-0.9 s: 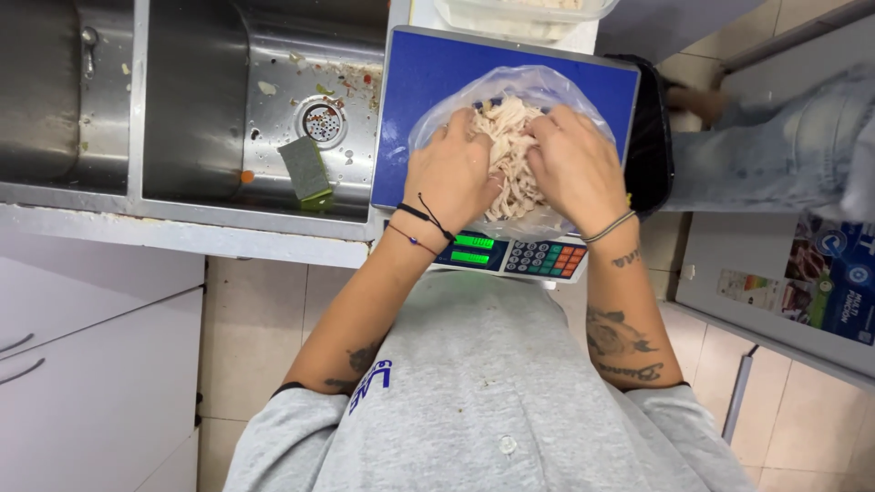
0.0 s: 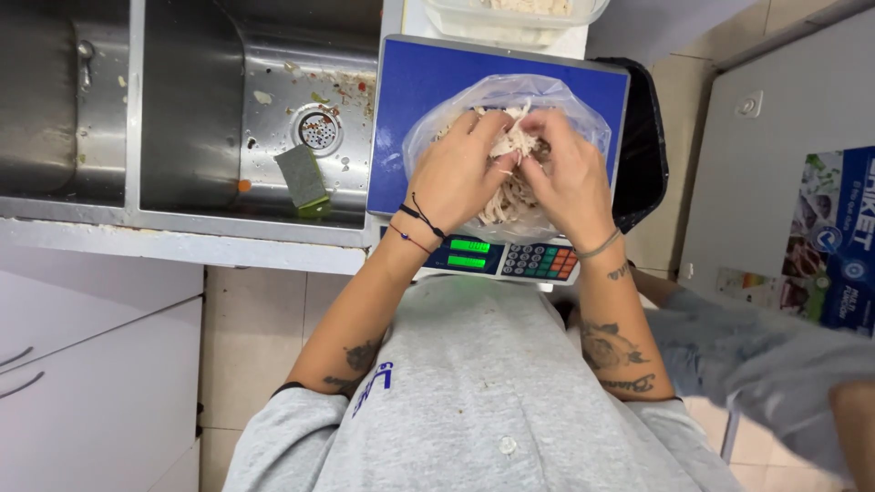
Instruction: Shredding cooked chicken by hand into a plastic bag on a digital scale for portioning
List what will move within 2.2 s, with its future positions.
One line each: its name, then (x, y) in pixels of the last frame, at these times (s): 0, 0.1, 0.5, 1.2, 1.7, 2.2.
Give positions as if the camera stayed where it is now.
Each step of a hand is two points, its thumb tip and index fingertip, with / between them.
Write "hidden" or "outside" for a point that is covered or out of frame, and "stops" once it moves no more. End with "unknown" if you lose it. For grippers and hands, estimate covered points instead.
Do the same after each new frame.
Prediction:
left hand: (510, 161)/(508, 127) (497, 144)/(498, 137) (495, 147)/(505, 114) (494, 142)/(513, 88) (508, 157)/(527, 124) (502, 149)/(508, 103)
right hand: (527, 155)/(523, 128) (528, 156)/(514, 138) (535, 145)/(533, 128) (507, 166)/(509, 99) (521, 151)/(525, 148) (510, 168)/(510, 114)

